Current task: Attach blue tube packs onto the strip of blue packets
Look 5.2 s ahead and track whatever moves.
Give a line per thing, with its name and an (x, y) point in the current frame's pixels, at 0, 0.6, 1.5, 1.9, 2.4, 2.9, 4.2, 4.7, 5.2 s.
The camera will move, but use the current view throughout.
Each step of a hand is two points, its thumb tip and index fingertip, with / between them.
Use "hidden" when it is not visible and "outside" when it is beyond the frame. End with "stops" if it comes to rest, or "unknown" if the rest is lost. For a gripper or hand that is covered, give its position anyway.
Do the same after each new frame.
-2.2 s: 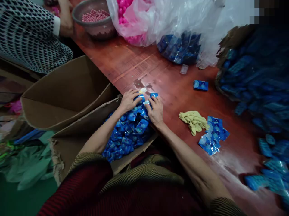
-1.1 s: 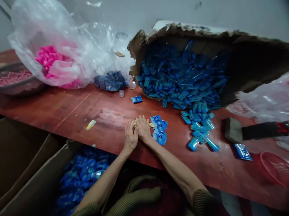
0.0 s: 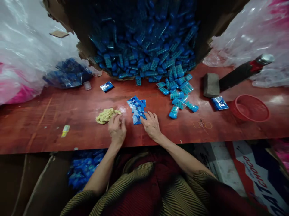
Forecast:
blue label sleeve: hidden (136, 116) (135, 123) (132, 125) (132, 122) (135, 122) (139, 124) stops
blue candy tube: (192, 107) (192, 107) (192, 107) (192, 107) (192, 107) (192, 107) (182, 110) (151, 129) (148, 130)
left hand: (123, 119)/(123, 114) (133, 117)/(130, 112) (138, 123)/(136, 124) (134, 124)/(132, 125) (135, 122)/(133, 123) (138, 122)/(136, 122) (137, 124)/(137, 129) (136, 123)/(138, 128) (134, 123)/(136, 128)
right hand: (142, 121)/(139, 118) (140, 118)/(138, 116) (138, 122)/(139, 123) (139, 114)/(139, 117) (146, 114)/(146, 109) (139, 120)/(140, 124) (180, 114)/(179, 107) (151, 133)/(149, 125) (149, 134)/(145, 126)

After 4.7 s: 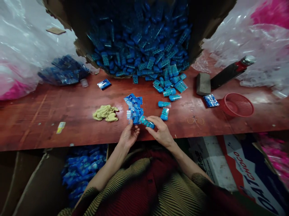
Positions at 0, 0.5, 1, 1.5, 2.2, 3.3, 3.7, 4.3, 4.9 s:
blue label sleeve: (135, 119) (134, 120) (135, 120) (135, 121) (132, 119) (140, 125) (141, 125) (143, 127) (141, 125)
blue candy tube: (147, 123) (144, 124) (142, 125) (141, 124) (138, 124) (141, 127) (141, 128) (144, 128) (141, 125)
left hand: (132, 119)/(134, 123) (131, 118)/(133, 123) (130, 119)/(133, 122) (132, 117)/(134, 119) (134, 119)/(136, 118) (140, 125)/(143, 123) (142, 127)/(145, 124) stops
right hand: (147, 127)/(145, 119) (145, 128)/(141, 121) (145, 129)/(140, 121) (142, 128)/(138, 120) (139, 128)/(139, 122) (139, 139)/(142, 112) (141, 141)/(141, 112) (146, 137)/(143, 112) (146, 133)/(143, 113)

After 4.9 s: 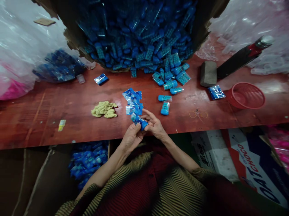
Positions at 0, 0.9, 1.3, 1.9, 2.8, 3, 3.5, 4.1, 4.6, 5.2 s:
yellow cloth: (105, 109) (105, 109) (106, 109) (114, 107) (106, 101) (97, 100) (114, 102) (111, 105) stops
blue label sleeve: (139, 122) (95, 120) stops
blue candy tube: (140, 122) (95, 120) stops
left hand: (142, 122)/(145, 121) (128, 115)/(129, 115) (114, 105)/(106, 101) (119, 103)/(117, 99) (101, 97)/(104, 98) (96, 96)/(99, 97) (115, 98)/(116, 99) (128, 111)/(127, 112) (129, 112)/(127, 112) (131, 113)/(130, 112)
right hand: (145, 130)/(142, 109) (136, 109)/(136, 110) (124, 114)/(124, 103) (132, 107)/(133, 104) (104, 97)/(105, 89) (99, 102)/(98, 96) (134, 110)/(132, 106) (132, 113)/(130, 106) (132, 111)/(131, 112) (133, 111)/(134, 115)

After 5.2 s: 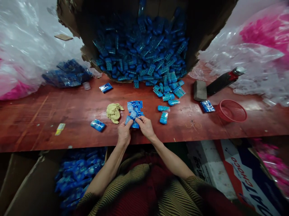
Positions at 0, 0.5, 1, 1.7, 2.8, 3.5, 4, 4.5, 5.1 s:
blue label sleeve: (132, 122) (135, 121) (136, 123) (134, 121) (133, 121) (134, 122) (136, 127) (138, 126) (134, 126)
blue candy tube: (164, 118) (164, 118) (163, 116) (145, 124) (142, 125) (139, 125) (137, 130) (139, 128) (134, 126)
left hand: (134, 120)/(133, 119) (137, 120)/(137, 121) (132, 120)/(133, 122) (131, 120)/(133, 123) (134, 119)/(134, 120) (134, 121)/(136, 119) (135, 124)/(137, 122) (138, 129)/(143, 126) (133, 123)/(135, 124)
right hand: (136, 118)/(136, 122) (139, 116)/(141, 123) (159, 117)/(162, 113) (143, 127)/(142, 118) (140, 129)/(139, 122) (138, 129)/(139, 124) (137, 138)/(138, 117) (140, 138)/(138, 115) (139, 133)/(136, 121)

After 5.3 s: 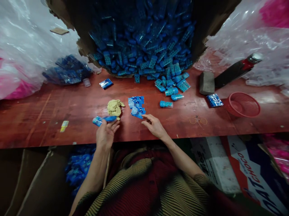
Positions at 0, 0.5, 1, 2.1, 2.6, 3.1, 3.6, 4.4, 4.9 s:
blue label sleeve: (110, 119) (96, 111) stops
blue candy tube: (110, 119) (96, 111) stops
blue candy tube: (166, 104) (166, 104) (166, 104) (166, 104) (165, 103) (159, 103) (149, 113) (149, 115) (141, 121)
left hand: (106, 118)/(110, 121) (129, 119)/(127, 119) (138, 115)/(136, 116) (139, 116)/(139, 116) (135, 116)/(135, 119) (133, 118)/(135, 120) (133, 118)/(136, 120) (133, 115)/(136, 118) (137, 116)/(137, 116)
right hand: (141, 122)/(139, 116) (140, 115)/(141, 115) (139, 116)/(139, 118) (140, 115)/(143, 119) (159, 108)/(158, 101) (155, 106)/(155, 101) (152, 116)/(153, 107) (152, 120)/(154, 111) (143, 128)/(144, 118)

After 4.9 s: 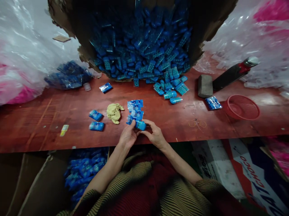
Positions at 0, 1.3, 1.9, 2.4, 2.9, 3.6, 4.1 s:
blue label sleeve: (132, 121) (136, 123) (140, 124) (143, 124) (142, 124) (141, 124) (111, 120)
blue candy tube: (140, 125) (143, 127) (143, 125) (145, 126) (144, 125) (142, 123) (112, 120)
left hand: (136, 119)/(137, 120) (138, 120)/(139, 118) (140, 122)/(142, 120) (143, 123)/(146, 118) (144, 124)/(146, 121) (143, 124)/(146, 123) (106, 120)/(115, 119)
right hand: (142, 131)/(143, 122) (144, 129)/(146, 122) (146, 128)/(147, 121) (146, 135)/(148, 111) (146, 135)/(145, 112) (146, 129)/(146, 114) (138, 128)/(137, 118)

